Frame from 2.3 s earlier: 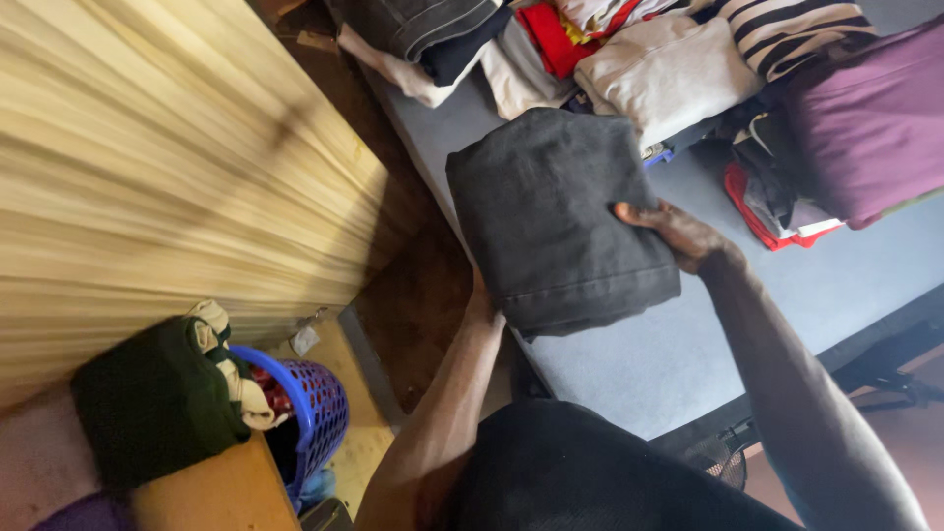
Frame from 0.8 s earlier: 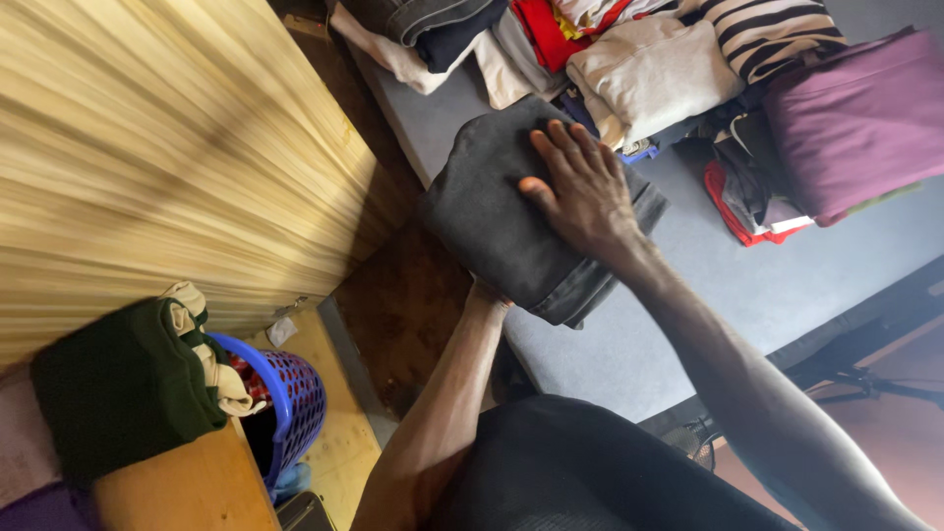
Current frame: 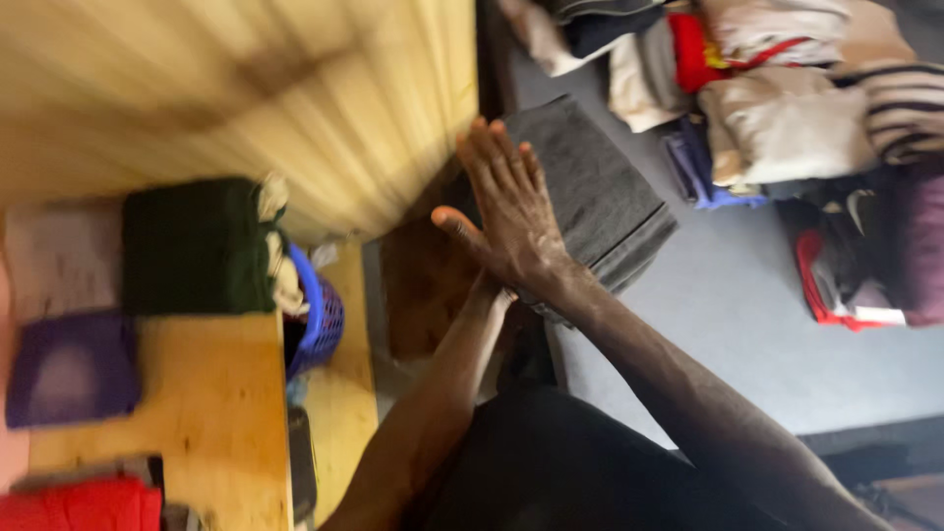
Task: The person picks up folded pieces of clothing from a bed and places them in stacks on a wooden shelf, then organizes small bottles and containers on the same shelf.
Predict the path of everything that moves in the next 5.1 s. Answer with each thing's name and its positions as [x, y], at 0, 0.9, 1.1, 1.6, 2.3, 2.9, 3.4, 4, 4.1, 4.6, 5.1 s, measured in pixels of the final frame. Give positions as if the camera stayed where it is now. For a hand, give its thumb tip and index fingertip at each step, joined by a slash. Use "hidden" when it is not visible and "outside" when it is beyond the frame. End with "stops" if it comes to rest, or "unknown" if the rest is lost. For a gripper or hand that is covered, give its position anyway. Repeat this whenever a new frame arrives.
folded dark gray jeans: [561, 207] [284, 274] [223, 321] [182, 369] [73, 421] [54, 421] outside outside outside outside outside
left hand: [464, 221]/[492, 171] [289, 313]/[310, 266] [237, 332]/[255, 280] [190, 387]/[196, 344] [159, 431]/[174, 402] [93, 442]/[115, 415] outside outside outside outside/[12, 431] outside/[2, 447]
right hand: [440, 217]/[472, 138] [295, 389]/[273, 304] [222, 404]/[183, 317] [194, 432]/[137, 388] [39, 451]/outside [50, 384]/[85, 372] outside/[19, 373] outside outside/[7, 357] outside/[2, 338] [1, 358]/outside

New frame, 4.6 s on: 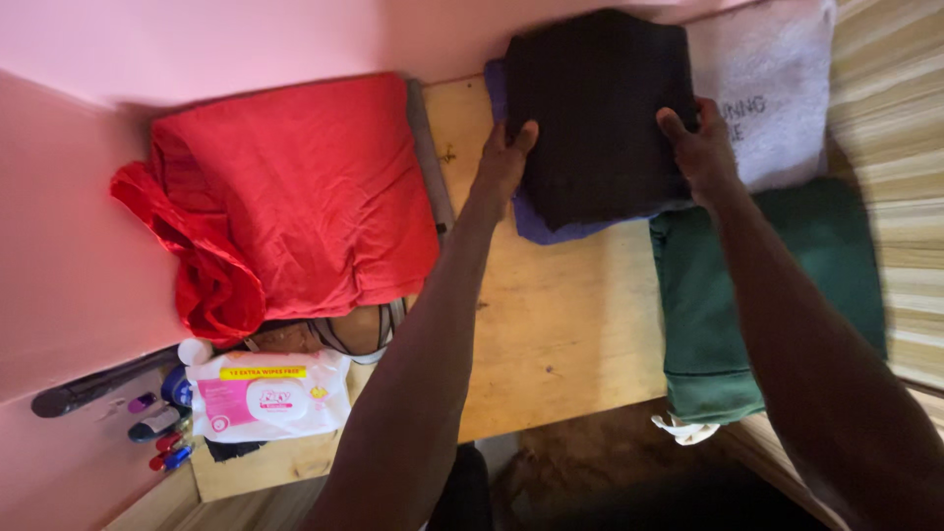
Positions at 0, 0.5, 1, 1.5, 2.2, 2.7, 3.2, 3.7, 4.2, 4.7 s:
folded dark gray jeans: [602, 118] [594, 116] [610, 126] [619, 130] [673, 134] [673, 134] [673, 134] hidden hidden hidden
left hand: [535, 124]/[523, 116] [524, 121]/[500, 110] [583, 113]/[562, 69] [608, 117]/[594, 69] [613, 142]/[613, 82] [786, 476]/[832, 425] outside outside outside outside
right hand: [661, 116]/[681, 105] [651, 111]/[687, 92] [614, 108]/[653, 65] [614, 104]/[642, 60] [653, 193]/[693, 155] [881, 515]/outside outside outside outside outside

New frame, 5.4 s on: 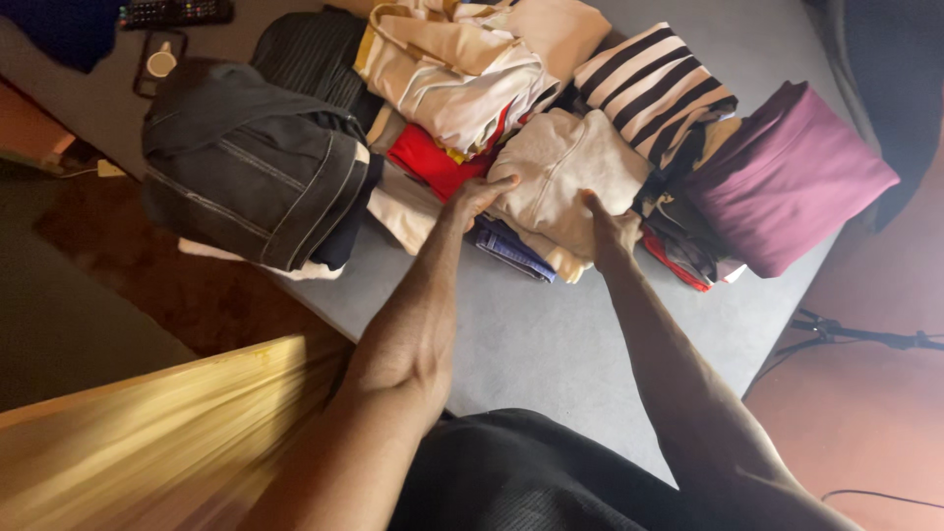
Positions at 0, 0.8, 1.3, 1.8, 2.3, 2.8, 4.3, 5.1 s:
folded light gray hoodie: [568, 180] [564, 172] [542, 183] [533, 201] [519, 262] [539, 327] outside outside
left hand: [519, 180]/[498, 185] [490, 139]/[496, 144] [463, 163]/[468, 166] [442, 146]/[508, 166] [436, 301]/[529, 291] [487, 504]/[579, 422] outside outside
right hand: [585, 194]/[614, 203] [593, 192]/[575, 194] [566, 207]/[576, 189] [592, 237]/[578, 218] [611, 327]/[575, 299] [664, 483]/[599, 420] outside outside

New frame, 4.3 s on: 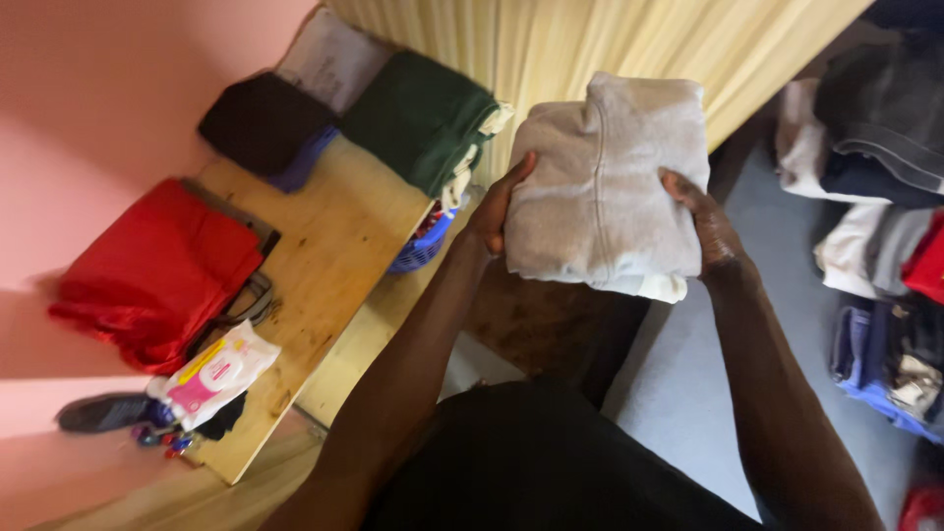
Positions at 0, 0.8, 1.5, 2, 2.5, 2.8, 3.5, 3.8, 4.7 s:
folded light gray hoodie: [608, 187] [559, 158] [417, 94] [396, 66] [392, 73] [396, 71] [398, 70] [395, 68] [403, 72]
left hand: [537, 157]/[568, 167] [493, 148]/[515, 158] [352, 92]/[377, 104] [352, 68]/[359, 74] [359, 70]/[360, 80] [361, 50]/[332, 34] [367, 42]/[352, 32] [368, 45]/[352, 33] [365, 120]/[350, 130]
right hand: [671, 178]/[648, 172] [602, 122]/[585, 134] [421, 50]/[429, 50] [397, 33]/[406, 14] [396, 45]/[410, 21] [372, 47]/[374, 14] [369, 39]/[369, 14] [386, 51]/[392, 24] [446, 129]/[450, 151]

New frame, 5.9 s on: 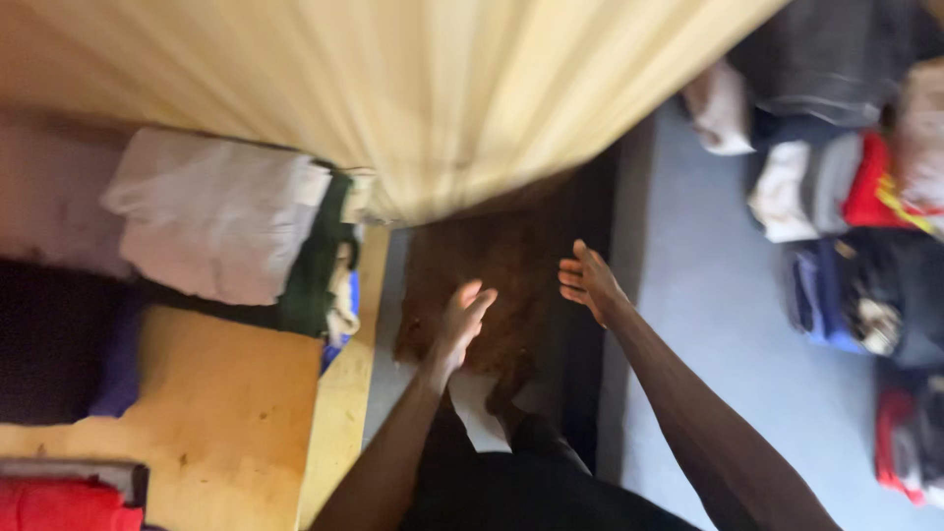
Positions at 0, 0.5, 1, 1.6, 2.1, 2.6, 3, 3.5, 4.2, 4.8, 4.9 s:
folded black button shirt: [903, 288] [903, 288] [903, 288] [903, 288] outside outside outside outside outside outside outside
left hand: [488, 293]/[477, 285] [855, 135]/[817, 170] outside outside outside outside outside outside outside outside outside
right hand: [577, 243]/[577, 249] [850, 201]/[838, 186] outside outside outside outside outside outside outside outside outside

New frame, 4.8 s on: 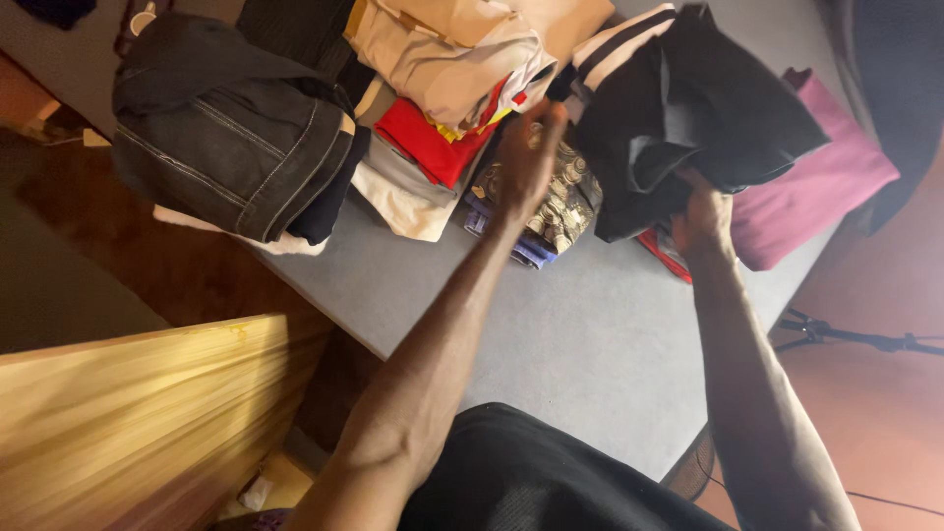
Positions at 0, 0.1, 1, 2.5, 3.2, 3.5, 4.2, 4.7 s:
folded black button shirt: [690, 121] [688, 128] [456, 264] outside outside outside outside outside
left hand: [561, 112]/[546, 102] [557, 113]/[543, 88] outside/[377, 468] outside outside outside outside outside
right hand: [680, 170]/[691, 151] [689, 178]/[682, 164] [464, 396]/[455, 354] outside outside outside outside outside

